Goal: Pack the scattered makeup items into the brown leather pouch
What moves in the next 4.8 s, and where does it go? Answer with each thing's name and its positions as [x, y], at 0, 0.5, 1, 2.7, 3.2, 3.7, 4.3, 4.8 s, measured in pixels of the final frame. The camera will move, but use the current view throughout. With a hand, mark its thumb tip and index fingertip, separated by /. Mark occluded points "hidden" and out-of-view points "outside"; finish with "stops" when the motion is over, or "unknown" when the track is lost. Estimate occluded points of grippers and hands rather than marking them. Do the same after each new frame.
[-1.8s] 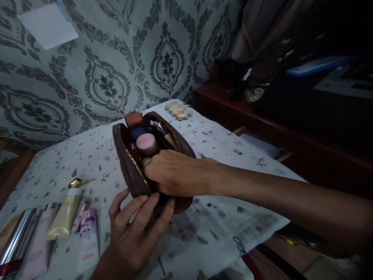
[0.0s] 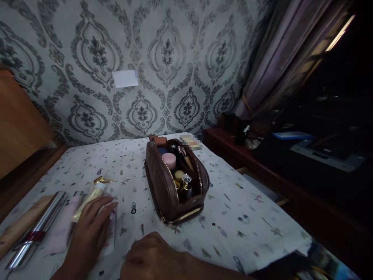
cream-gold tube with white cap: [89, 201] [89, 201] [89, 201] [89, 201] [89, 201] [89, 201] [92, 200] [101, 207]
left hand: [107, 213]/[118, 204] [112, 219]/[123, 212] [113, 226]/[123, 218] unknown
right hand: outside [185, 177]/[180, 176] [185, 182]/[186, 190] unknown

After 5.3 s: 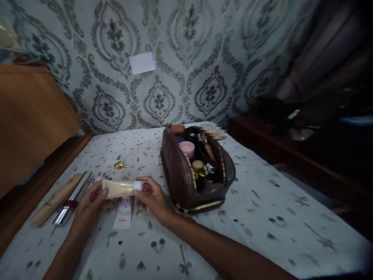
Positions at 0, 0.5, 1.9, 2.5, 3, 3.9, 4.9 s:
cream-gold tube with white cap: [121, 188] [124, 191] [135, 186] [206, 139] [234, 140] [195, 150] [185, 161]
left hand: [109, 188]/[110, 179] [113, 186]/[114, 179] [126, 175]/[127, 170] [168, 166]/[177, 149] [171, 166]/[189, 158] [170, 170]/[190, 157] [170, 172]/[189, 157]
right hand: [132, 192]/[136, 181] [130, 199]/[134, 184] [138, 204]/[137, 175] [222, 149]/[223, 128] [254, 141]/[248, 128] [192, 154]/[195, 153] [196, 165]/[187, 161]

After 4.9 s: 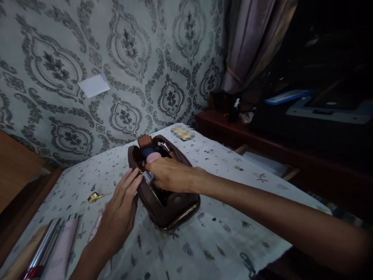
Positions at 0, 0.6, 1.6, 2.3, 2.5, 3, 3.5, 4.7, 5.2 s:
pale pink tube with silver cap: [63, 247] [63, 247] [63, 247] [64, 237] [66, 243] [80, 239] [96, 220] [106, 208] [107, 207]
silver cylinder with red band: [43, 250] [43, 250] [43, 250] [43, 250] [43, 250] [43, 250] [43, 250] [29, 247] [4, 271]
left hand: [132, 196]/[143, 176] [128, 203]/[133, 182] [111, 249]/[117, 241] [61, 252]/[60, 241] [60, 245]/[62, 238] [71, 238]/[84, 226] [91, 228]/[92, 221] [70, 233]/[67, 222] [22, 256]/[15, 256]
right hand: [158, 179]/[151, 177] [153, 173]/[145, 167] [119, 238]/[104, 219] [112, 237]/[101, 225] [110, 237]/[100, 225] [101, 245]/[91, 225] [100, 242]/[101, 212] [103, 221]/[114, 202] [105, 219]/[113, 202]

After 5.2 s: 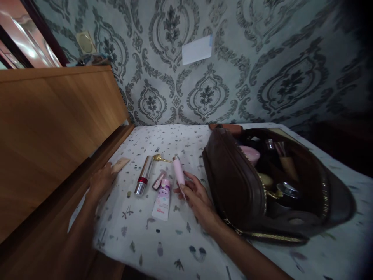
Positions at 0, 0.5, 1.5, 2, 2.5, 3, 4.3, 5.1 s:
pale pink tube with silver cap: [179, 173] [180, 173] [178, 178] [178, 175] [181, 173] [183, 174] [212, 175] hidden
long beige cosmetic package: [117, 167] [138, 167] [135, 170] stops
left hand: [117, 169]/[113, 166] [140, 165]/[137, 162] [170, 159]/[167, 157] [162, 157]/[164, 154] [156, 159]/[155, 159] [163, 175]/[163, 178] [176, 166]/[173, 164] [233, 176]/[268, 172]
right hand: [180, 183]/[182, 172] [180, 183]/[182, 172] [179, 187]/[184, 171] [184, 180]/[180, 178] [188, 177]/[184, 176] [190, 177]/[185, 176] [229, 193]/[204, 183] unknown

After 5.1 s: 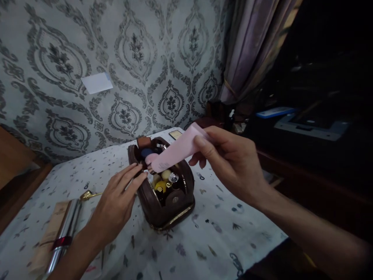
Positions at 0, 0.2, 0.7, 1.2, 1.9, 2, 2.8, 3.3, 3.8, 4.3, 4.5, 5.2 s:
pale pink tube with silver cap: [178, 149] [175, 150] [165, 145] [155, 138] [141, 151] [141, 152] [142, 153] [143, 153] [145, 155] stops
right hand: [193, 138]/[191, 152] [184, 138]/[189, 152] [169, 132]/[175, 142] [158, 127]/[160, 136] [142, 144]/[146, 149] [142, 146]/[145, 151] [144, 148]/[146, 152] [146, 145]/[141, 144] [146, 139]/[148, 147] [152, 134]/[150, 141] [153, 137]/[148, 141] [153, 146]/[146, 146]

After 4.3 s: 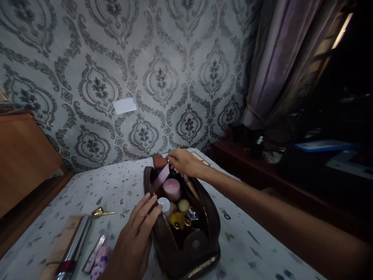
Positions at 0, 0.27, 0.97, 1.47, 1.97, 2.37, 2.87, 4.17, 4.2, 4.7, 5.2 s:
pale pink tube with silver cap: [162, 176] [161, 176] [163, 179] [160, 179] [162, 162] [159, 165] [182, 161] [162, 181] stops
left hand: [143, 226]/[162, 207] [144, 226]/[163, 206] [144, 226]/[164, 207] [145, 225]/[164, 206] [150, 185]/[150, 165] [171, 173]/[163, 169] [167, 193]/[171, 190] [150, 210]/[162, 200] [150, 210]/[163, 200] [150, 211]/[163, 198] [149, 213]/[161, 200]
right hand: [171, 158]/[167, 164] [171, 161]/[165, 164] [171, 171]/[163, 170] [164, 176]/[160, 174] [163, 155]/[161, 155] [166, 163]/[163, 133] [198, 153]/[200, 149] [167, 179]/[161, 171] [167, 179]/[161, 170] [170, 177]/[160, 168] [174, 165]/[165, 168]

